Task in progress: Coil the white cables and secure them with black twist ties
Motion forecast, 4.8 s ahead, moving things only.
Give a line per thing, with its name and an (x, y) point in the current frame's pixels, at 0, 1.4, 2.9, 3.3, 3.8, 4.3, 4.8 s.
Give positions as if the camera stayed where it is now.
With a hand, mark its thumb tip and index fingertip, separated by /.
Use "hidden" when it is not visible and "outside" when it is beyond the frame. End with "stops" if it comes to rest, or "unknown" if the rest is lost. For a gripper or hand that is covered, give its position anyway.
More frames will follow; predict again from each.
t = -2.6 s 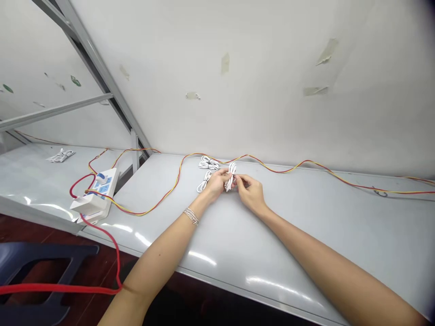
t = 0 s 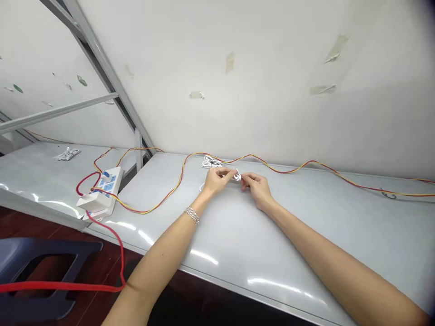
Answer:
left hand: (237, 172)/(237, 176) (236, 178)/(237, 171) (237, 181)/(237, 170) (234, 180)/(237, 172) (236, 174)/(237, 175) (240, 182)/(234, 170) (237, 183)/(233, 163)

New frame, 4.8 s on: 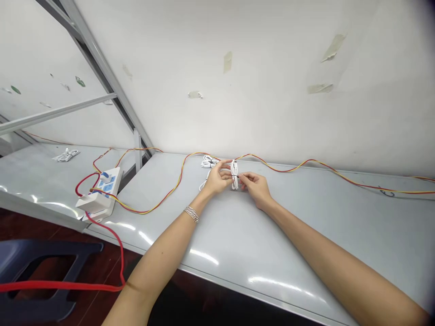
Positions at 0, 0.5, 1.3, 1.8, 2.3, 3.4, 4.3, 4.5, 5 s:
coiled white cable: (203, 184) (203, 184) (213, 173) (225, 177) (231, 178) (235, 176) stops
left hand: (236, 182)/(232, 163) (235, 178)/(228, 162) (213, 182)/(209, 175) (229, 171)/(228, 168) (233, 174)/(229, 169) (230, 177)/(233, 177) (230, 177)/(235, 176) (231, 179)/(235, 177) (234, 180)/(237, 178)
right hand: (237, 174)/(238, 179) (238, 174)/(236, 177) (250, 175)/(247, 177) (249, 176)/(248, 177) (228, 188)/(231, 185) (234, 184)/(233, 182) (233, 183)/(234, 180) stops

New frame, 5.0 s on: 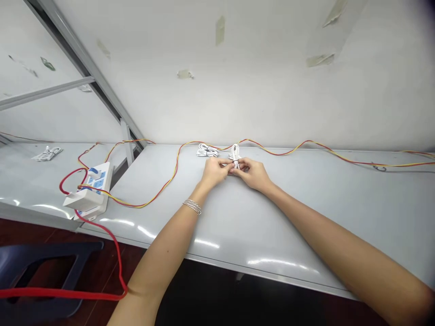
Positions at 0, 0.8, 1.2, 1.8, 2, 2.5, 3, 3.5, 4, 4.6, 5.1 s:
left hand: (232, 166)/(235, 164) (228, 165)/(233, 167) (228, 163)/(233, 164) (229, 161)/(233, 163) (229, 160)/(231, 161) (228, 159)/(229, 159) (230, 159)/(228, 158) (230, 162)/(226, 158) (234, 165)/(230, 162) (234, 161)/(228, 157) (228, 157)/(221, 153)
right hand: (230, 170)/(233, 167) (230, 170)/(232, 169) (232, 168)/(232, 167) (233, 167)/(231, 167) (233, 168)/(231, 167) (233, 167)/(232, 167) (234, 166)/(233, 166) (234, 167)/(234, 166) (237, 167)/(236, 163) (236, 164)/(235, 162) (235, 169)/(234, 168)

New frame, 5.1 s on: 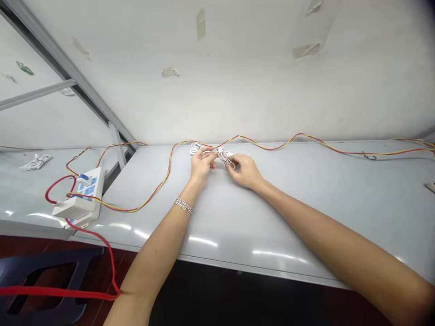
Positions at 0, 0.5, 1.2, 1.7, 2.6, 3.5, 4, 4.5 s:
coiled white cable: (226, 158) (226, 159) (231, 156) (237, 153) (222, 173) (233, 160) (235, 155) (236, 155)
left hand: (219, 154)/(212, 150) (209, 145)/(201, 145) (212, 148)/(205, 148) (216, 153)/(212, 149) (218, 151)/(212, 150) (219, 151)/(215, 149) (225, 153)/(219, 152) (229, 160)/(227, 159)
right hand: (228, 165)/(227, 165) (228, 168)/(228, 168) (230, 166)/(231, 165) (233, 165)/(233, 157) (229, 172)/(225, 167) (228, 161)/(233, 174) (227, 158)/(223, 160) (229, 158)/(227, 158)

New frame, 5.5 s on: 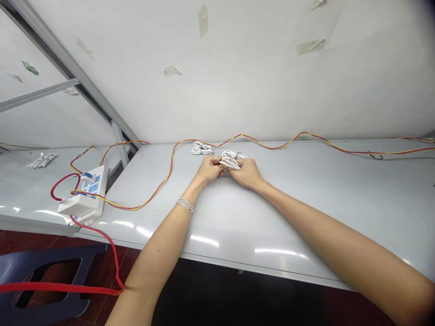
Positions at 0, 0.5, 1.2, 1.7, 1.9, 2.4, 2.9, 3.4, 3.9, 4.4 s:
coiled white cable: (230, 161) (232, 159) (221, 157) (222, 157) (222, 158) stops
black twist tie: (224, 166) (226, 167) (227, 157) stops
left hand: (231, 166)/(229, 167) (236, 167)/(234, 166) (231, 156)/(224, 160) (231, 158)/(225, 160) (232, 159)/(225, 161) (231, 155)/(226, 162) (230, 154)/(225, 163) (230, 154)/(226, 162) (228, 156)/(225, 160) (227, 157)/(222, 161)
right hand: (229, 168)/(229, 173) (231, 168)/(228, 169) (227, 165)/(224, 157) (227, 163)/(224, 155) (226, 163)/(223, 157) (227, 162)/(224, 160) (228, 162)/(222, 161) (228, 162)/(222, 160) (228, 162)/(223, 158) (229, 157)/(228, 156)

